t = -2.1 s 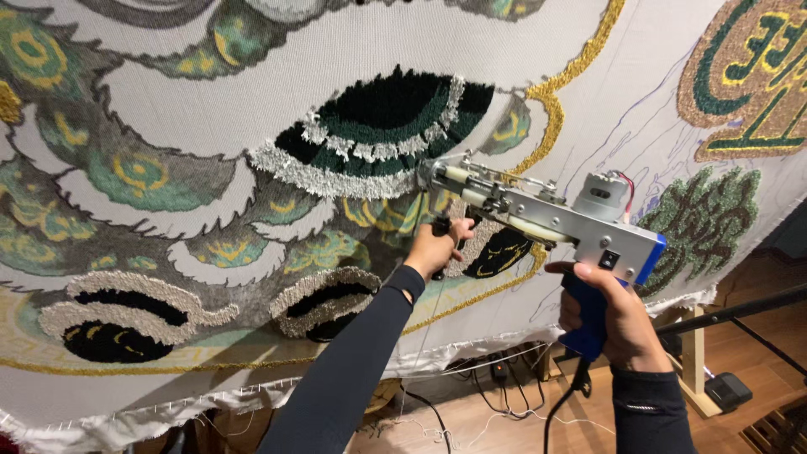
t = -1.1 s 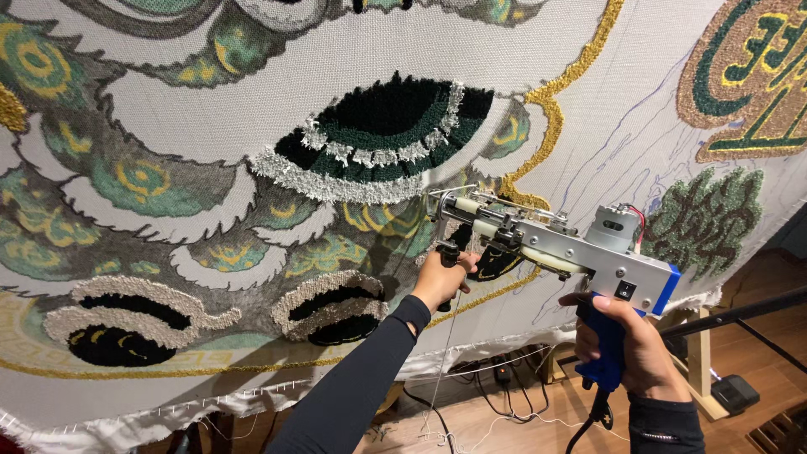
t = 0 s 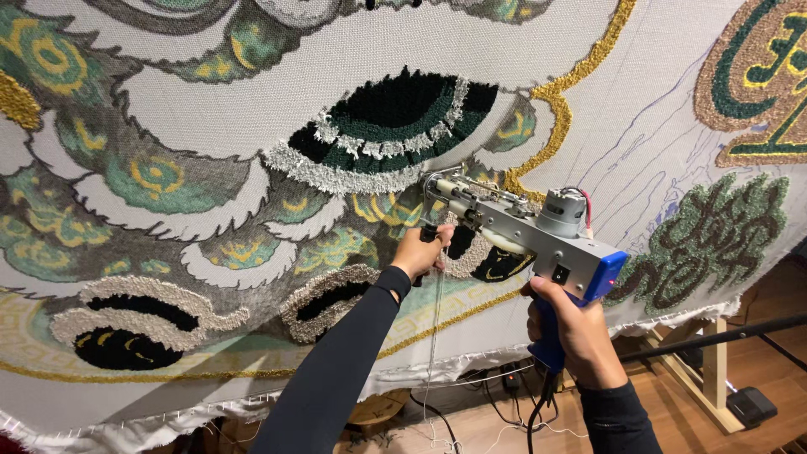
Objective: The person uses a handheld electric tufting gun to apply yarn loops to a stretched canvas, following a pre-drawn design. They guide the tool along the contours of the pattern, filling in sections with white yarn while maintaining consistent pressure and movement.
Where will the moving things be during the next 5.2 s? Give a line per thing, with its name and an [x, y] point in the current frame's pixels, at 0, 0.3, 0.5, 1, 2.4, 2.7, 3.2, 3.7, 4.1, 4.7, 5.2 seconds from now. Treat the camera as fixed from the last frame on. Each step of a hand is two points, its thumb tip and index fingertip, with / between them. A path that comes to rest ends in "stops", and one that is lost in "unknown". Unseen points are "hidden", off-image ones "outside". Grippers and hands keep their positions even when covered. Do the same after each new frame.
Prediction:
silver and blue tufting gun: [542, 240] [544, 236] [545, 229] [557, 228] [605, 261] [602, 259] [581, 246] [547, 235] [557, 226] [577, 229] [639, 232]
left hand: [450, 232]/[453, 228] [448, 226]/[449, 227] [447, 220]/[452, 219] [453, 218]/[457, 219] [490, 264]/[488, 265] [489, 261]/[486, 264] [477, 249]/[475, 247] [455, 228]/[455, 226] [455, 216]/[458, 215] [469, 221]/[465, 206] [508, 226]/[509, 227]
right hand: [536, 282]/[533, 295] [538, 277]/[533, 292] [540, 271]/[535, 286] [551, 270]/[541, 281] [624, 310]/[583, 307] [621, 308]/[581, 307] [593, 292]/[579, 304] [548, 280]/[542, 290] [556, 271]/[547, 285] [580, 274]/[566, 288] [663, 290]/[608, 282]

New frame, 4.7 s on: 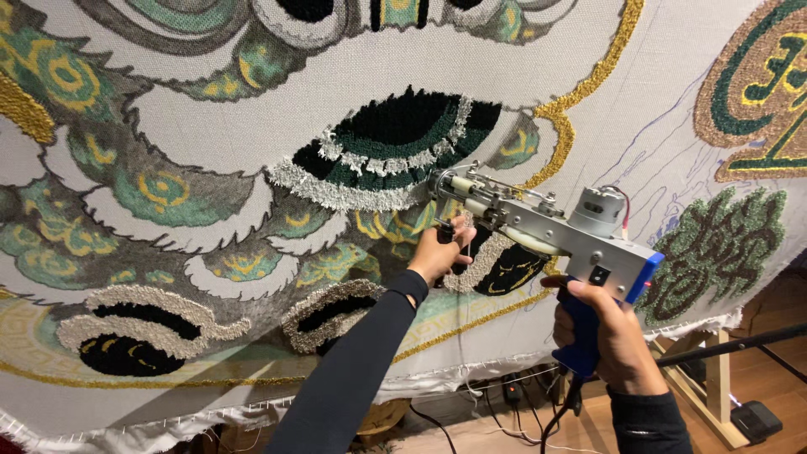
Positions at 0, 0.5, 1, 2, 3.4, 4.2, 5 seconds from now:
silver and blue tufting gun: [574, 241] [635, 244] [633, 266] [604, 267] [559, 241] [630, 250] [614, 267]
left hand: [468, 232]/[464, 217] [506, 237]/[508, 238] [510, 256]/[511, 253] [498, 267]/[495, 264] [466, 223]/[466, 220] [509, 245]/[511, 246] [499, 269]/[503, 271]
right hand: [576, 285]/[563, 299] [658, 301]/[605, 293] [656, 320]/[604, 312] [623, 314]/[581, 314] [558, 284]/[548, 294] [656, 305]/[609, 300] [638, 318]/[594, 314]

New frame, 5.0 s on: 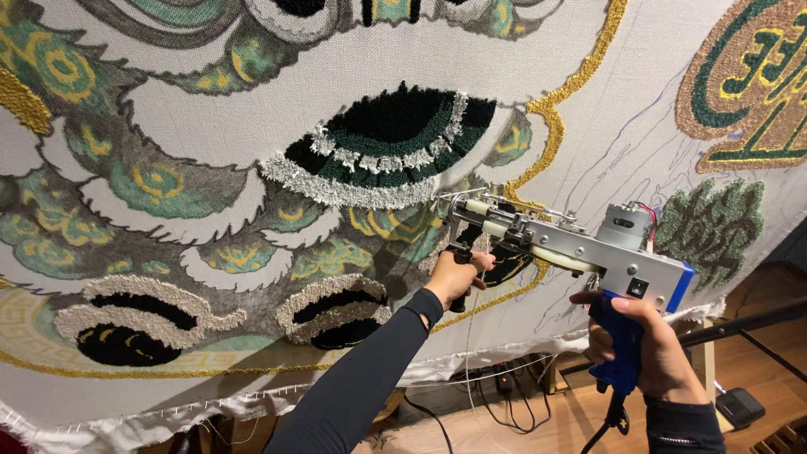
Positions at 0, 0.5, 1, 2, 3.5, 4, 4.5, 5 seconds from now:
silver and blue tufting gun: [596, 255] [573, 243] [548, 236] [570, 230] [591, 252] [571, 248] [542, 238] [547, 226]
left hand: [488, 258]/[492, 261] [476, 244]/[478, 238] [461, 225]/[463, 231] [478, 219]/[472, 211] [494, 249]/[492, 247] [482, 242]/[478, 240] [459, 227]/[460, 230] [460, 214]/[458, 217]
right hand: [618, 302]/[577, 300] [585, 286]/[558, 293] [551, 274]/[537, 288] [580, 271]/[562, 285] [609, 297]/[573, 298] [581, 290]/[559, 301] [541, 275]/[531, 288] [545, 263]/[530, 277]

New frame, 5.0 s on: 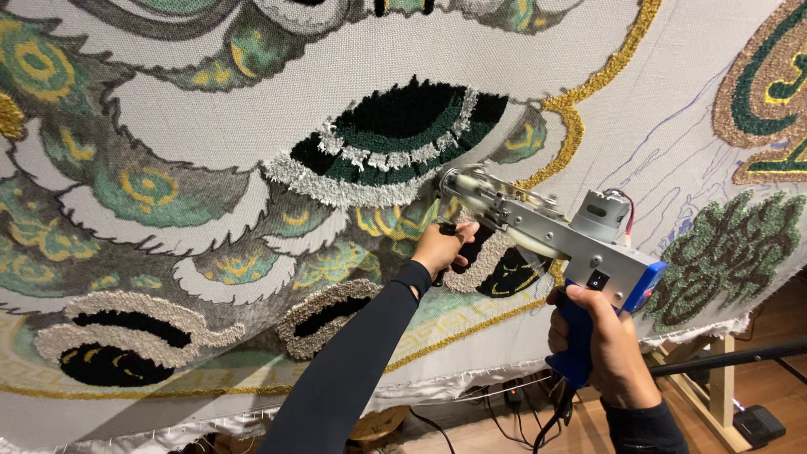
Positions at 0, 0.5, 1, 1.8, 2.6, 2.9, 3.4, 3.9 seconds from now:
silver and blue tufting gun: [572, 245] [585, 246] [650, 265] [635, 285] [594, 258] [580, 258] stops
left hand: [475, 227]/[472, 229] [483, 230]/[481, 221] [514, 243]/[518, 249] [510, 272]/[514, 274] [490, 247]/[489, 243] [482, 246]/[485, 245] [482, 251]/[483, 253] [482, 243]/[479, 239]
right hand: [574, 289]/[556, 303] [591, 296]/[566, 305] [680, 328]/[618, 313] [663, 345]/[610, 334] [609, 307]/[581, 316] [591, 303]/[581, 322] [592, 303]/[566, 313] [586, 300]/[564, 312]

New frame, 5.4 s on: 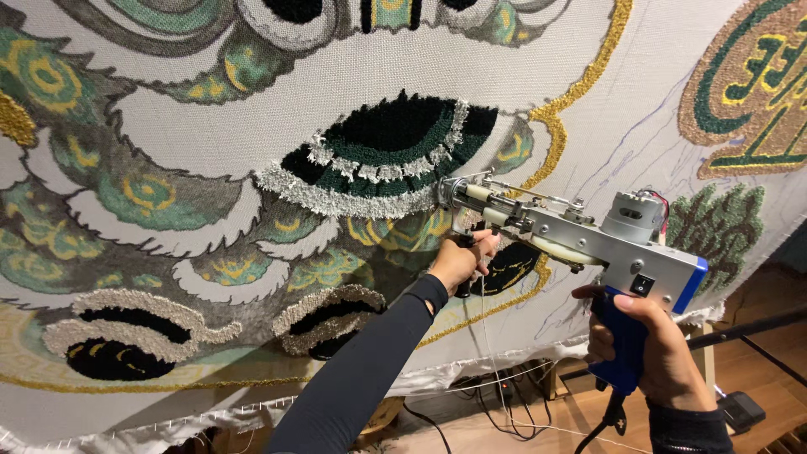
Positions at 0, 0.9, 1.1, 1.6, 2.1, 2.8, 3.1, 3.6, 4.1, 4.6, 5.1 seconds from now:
silver and blue tufting gun: [603, 248] [645, 260] [619, 270] [605, 272] [593, 268] [594, 269] [572, 257] [558, 248] [561, 236] [573, 236] [631, 257]
left hand: [496, 239]/[497, 236] [514, 246]/[518, 244] [505, 257]/[511, 259] [494, 270]/[498, 272] [491, 259]/[489, 260] [490, 261]/[487, 259] [480, 248]/[479, 248] [467, 232]/[471, 235] [468, 221]/[469, 222] [476, 226]/[474, 213] [507, 242]/[512, 246]
right hand: [620, 300]/[578, 294] [667, 321]/[609, 308] [644, 326]/[597, 317] [625, 325]/[579, 317] [611, 319]/[575, 320] [612, 321]/[570, 316] [587, 305]/[567, 322] [561, 291]/[544, 302] [566, 278]/[546, 289] [583, 279]/[560, 290] [656, 309]/[601, 301]

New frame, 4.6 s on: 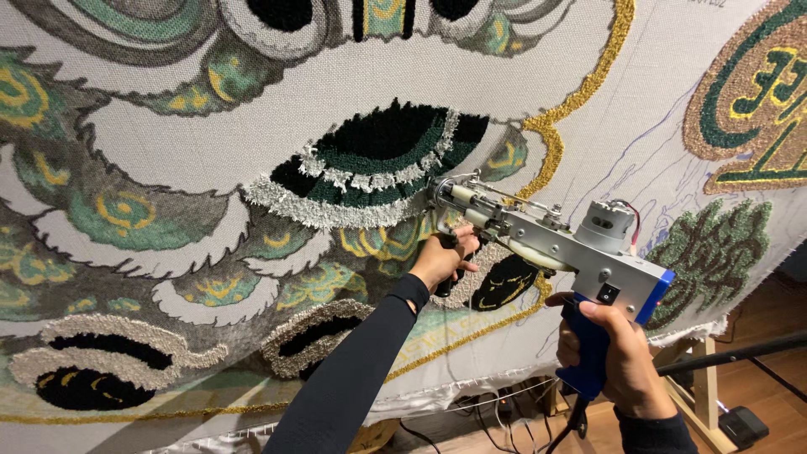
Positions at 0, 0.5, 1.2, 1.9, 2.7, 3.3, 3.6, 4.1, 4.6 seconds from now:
silver and blue tufting gun: [576, 256] [639, 281] [614, 296] [593, 280] [562, 261] [571, 251] [591, 258] [664, 279] [624, 293]
left hand: [474, 244]/[471, 228] [507, 262]/[511, 265] [492, 286]/[497, 287] [488, 274]/[482, 273] [461, 241]/[453, 262] [465, 230]/[462, 235] [487, 244]/[480, 230] [527, 264]/[525, 264] [507, 286]/[508, 286]
right hand: [588, 305]/[564, 315] [669, 341]/[607, 329] [644, 353]/[590, 343] [617, 335]/[575, 335] [571, 310]/[553, 322] [581, 301]/[553, 311] [610, 312]/[565, 304] [698, 347]/[632, 331] [658, 354]/[608, 347]

